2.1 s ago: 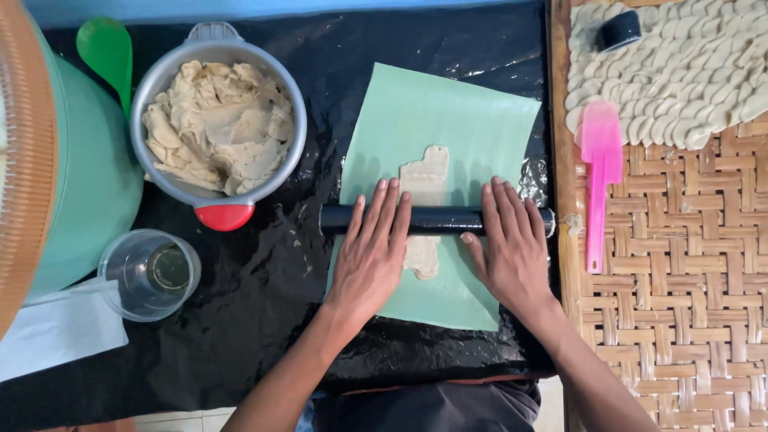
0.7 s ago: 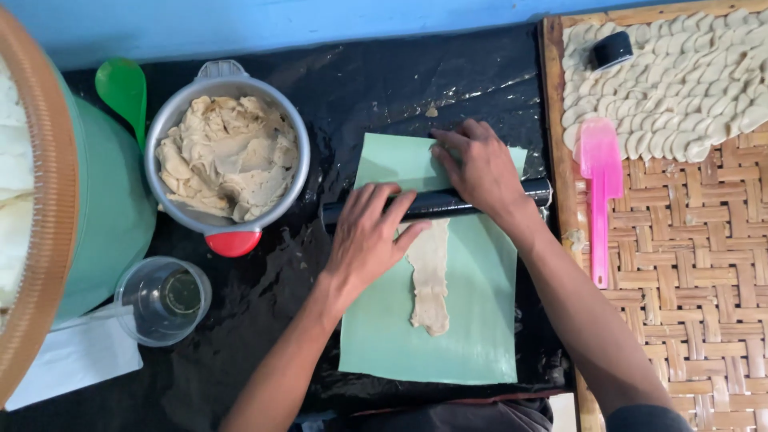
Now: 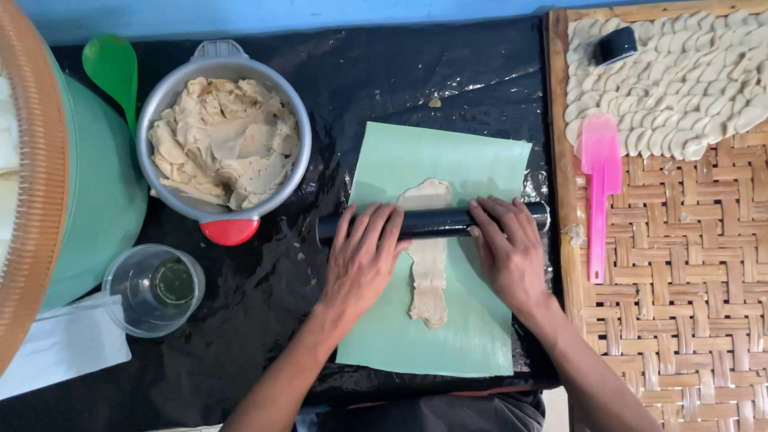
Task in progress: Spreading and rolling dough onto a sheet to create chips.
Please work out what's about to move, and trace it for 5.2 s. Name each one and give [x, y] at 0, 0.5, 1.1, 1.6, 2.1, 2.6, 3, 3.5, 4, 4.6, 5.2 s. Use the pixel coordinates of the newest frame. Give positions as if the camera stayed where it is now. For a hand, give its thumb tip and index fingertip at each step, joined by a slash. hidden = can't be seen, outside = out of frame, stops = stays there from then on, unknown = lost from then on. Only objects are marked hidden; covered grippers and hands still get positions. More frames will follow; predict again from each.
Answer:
black rolling pin: [433, 223] [437, 170] [436, 172] [428, 209] [425, 176] [430, 202] [432, 219] [439, 154] [433, 198] [441, 236] [434, 196]
light green sheet: [433, 250] [433, 250] [431, 250] [435, 176] stops
left hand: [408, 245]/[396, 210] [430, 131]/[391, 76] [417, 200]/[413, 158] [410, 233]/[405, 194] [417, 159]/[391, 110] [420, 215]/[399, 169] [416, 243]/[410, 198] [406, 106]/[390, 64] [415, 199]/[390, 158] [412, 269]/[405, 231] [409, 132]/[373, 93]
right hand: [475, 228]/[473, 201] [471, 127]/[482, 92] [448, 138]/[451, 131] [452, 170]/[457, 143] [458, 118]/[466, 82] [480, 176]/[489, 135] [479, 218]/[497, 170] [491, 69]/[506, 42] [484, 181]/[501, 136] [488, 265]/[508, 220] [469, 136]/[496, 102]

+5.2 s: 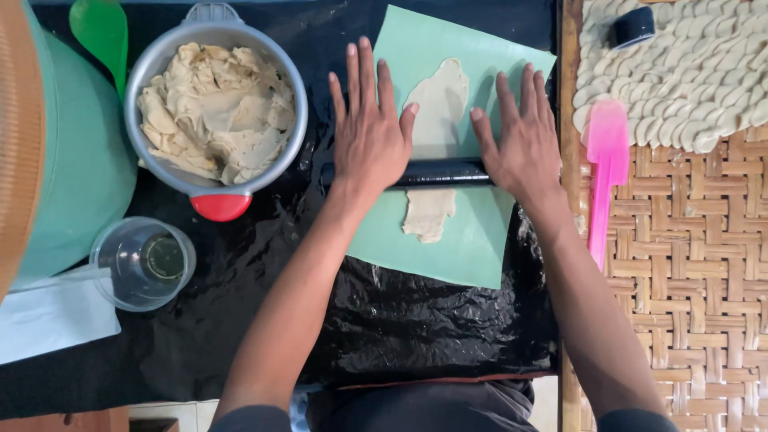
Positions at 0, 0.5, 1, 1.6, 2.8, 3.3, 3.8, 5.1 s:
black rolling pin: [437, 173] [446, 222] [452, 266] [447, 264] [428, 236] [423, 198] [422, 201] [433, 171]
left hand: [414, 104]/[377, 60] [423, 223]/[393, 177] [409, 298]/[414, 260] [421, 298]/[409, 264] [409, 270]/[401, 233] [416, 191]/[383, 149] [415, 222]/[401, 184] [425, 158]/[395, 109]
right hand: [477, 110]/[506, 74] [489, 224]/[512, 177] [500, 284]/[519, 255] [481, 273]/[493, 229] [470, 196]/[470, 168] [444, 160]/[450, 116] [443, 175]/[461, 130] [456, 146]/[487, 98]

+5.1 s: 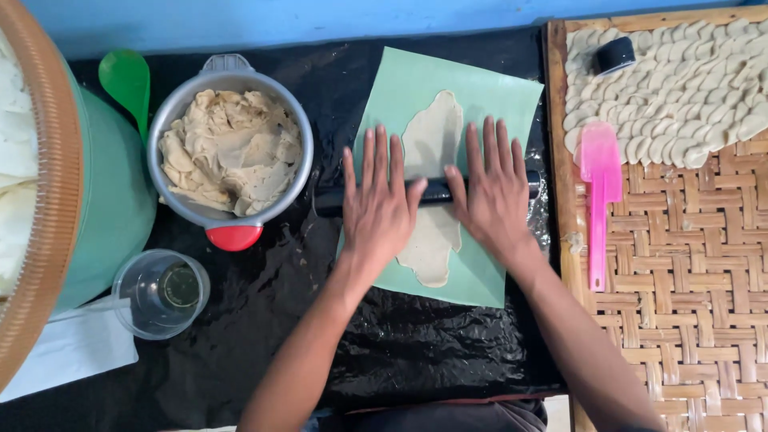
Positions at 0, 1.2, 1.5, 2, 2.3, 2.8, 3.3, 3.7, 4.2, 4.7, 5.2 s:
black rolling pin: [428, 192] [428, 183] [428, 130] [432, 189] [437, 222] [343, 171] [324, 175] stops
pink spatula: [599, 193] [599, 193] [599, 193] [599, 193] [599, 193] [598, 202] [591, 195] [601, 184] [599, 178] [275, 200] [189, 193]
left hand: [421, 180]/[391, 138] [405, 186]/[399, 160] [406, 83]/[383, 46] [383, 215]/[393, 170] [403, 248]/[395, 213] [347, 235]/[311, 202] [382, 249]/[340, 217] [410, 259]/[382, 223] [427, 269]/[414, 237] [276, 219]/[288, 210] [205, 168]/[183, 165]
right hand: [448, 169]/[475, 124] [464, 205]/[473, 159] [463, 96]/[480, 58] [477, 222]/[482, 179] [527, 264]/[547, 235] [585, 245]/[605, 246] [590, 227]/[598, 231] [591, 207]/[603, 215] [579, 192]/[589, 199] [325, 232]/[325, 199] [288, 143]/[302, 107]

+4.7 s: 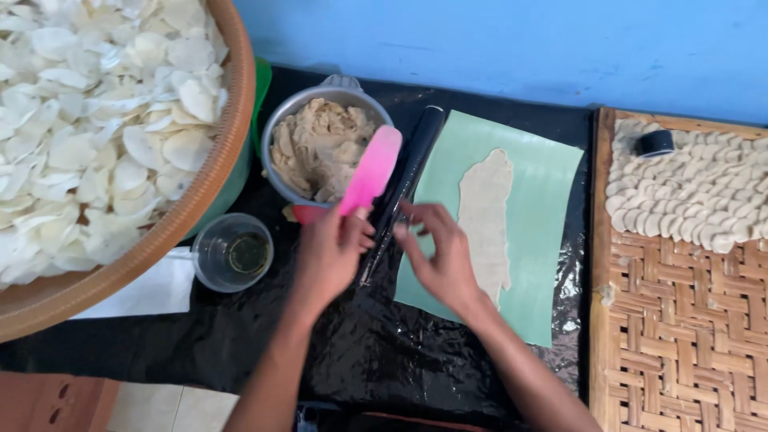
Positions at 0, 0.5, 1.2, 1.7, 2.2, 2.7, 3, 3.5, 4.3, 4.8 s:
pink spatula: [358, 202] [289, 183] [305, 168] [310, 178] [324, 187] [333, 184] [380, 210] [461, 300] [462, 307] [457, 306]
small dough lump: hidden hidden hidden hidden [374, 151] [383, 137] [438, 168] [519, 273] [517, 269] [513, 276]
left hand: [363, 211]/[369, 209] [320, 162]/[299, 160] [329, 158]/[324, 168] [349, 158]/[338, 179] [349, 155]/[340, 177] [344, 154]/[338, 173] [386, 197]/[373, 211] [454, 319]/[458, 287] [450, 340]/[473, 291] [447, 332]/[468, 295]
right hand: [398, 230]/[403, 205] [376, 164]/[390, 142] [376, 168]/[382, 144] [374, 172]/[385, 144] [374, 176]/[386, 146] [374, 181]/[390, 150] [481, 271]/[505, 242] [518, 324]/[540, 306] [512, 321]/[534, 300] [512, 324]/[534, 300]

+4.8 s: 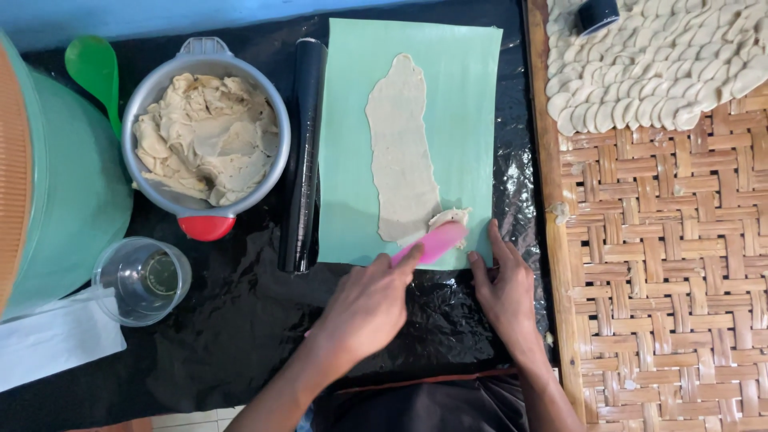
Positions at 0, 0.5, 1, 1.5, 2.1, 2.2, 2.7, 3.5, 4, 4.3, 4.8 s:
black rolling pin: [302, 156] [302, 156] [302, 156] [307, 160] [416, 257] [417, 255] [422, 240] [417, 205] [426, 249] [425, 265] [428, 274]
light green sheet: [407, 144] [407, 144] [407, 144] [407, 156] [382, 161] stops
pink spatula: [398, 262] [403, 260] [197, 188] [223, 177] stops
small dough lump: [450, 222] [455, 219] [425, 233] stops
left hand: [395, 290]/[414, 240] [410, 282]/[423, 228] [227, 190]/[209, 158] [323, 225]/[283, 194] [375, 283]/[379, 246] [377, 285]/[383, 244] [418, 241]/[386, 196] [417, 227]/[401, 188] [425, 273]/[415, 226] [410, 295]/[416, 252] [401, 295]/[410, 264]
right hand: [473, 253]/[495, 220] [473, 255]/[495, 221] [475, 264]/[496, 227] [476, 267]/[494, 226] [482, 247]/[492, 210] [475, 252]/[478, 215] [469, 213]/[472, 175] [487, 144]/[482, 135] [472, 233]/[487, 191] [478, 280]/[493, 240] [492, 292]/[494, 255]

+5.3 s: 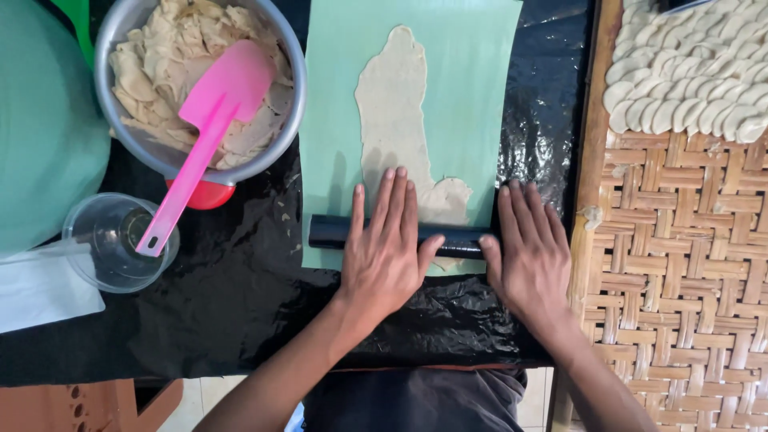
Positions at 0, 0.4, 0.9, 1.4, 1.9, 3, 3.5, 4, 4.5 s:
black rolling pin: [436, 240] [440, 215] [436, 229] [431, 255] [429, 241] [432, 239] [433, 201] [433, 205] [437, 200]
light green sheet: [403, 130] [403, 130] [403, 128] [404, 154] [400, 159] stops
left hand: [441, 239]/[407, 184] [443, 185]/[408, 122] [427, 248]/[411, 202] [416, 276]/[412, 242] [430, 247]/[404, 193] [419, 252]/[402, 206] [433, 161]/[394, 94] [429, 189]/[408, 140] [423, 206]/[399, 150]
right hand: [484, 234]/[507, 187] [498, 172]/[520, 125] [488, 277]/[496, 259] [474, 302]/[473, 282] [480, 243]/[492, 199] [486, 247]/[496, 222] [482, 160]/[498, 115] [499, 152]/[515, 121] [482, 209]/[499, 166]

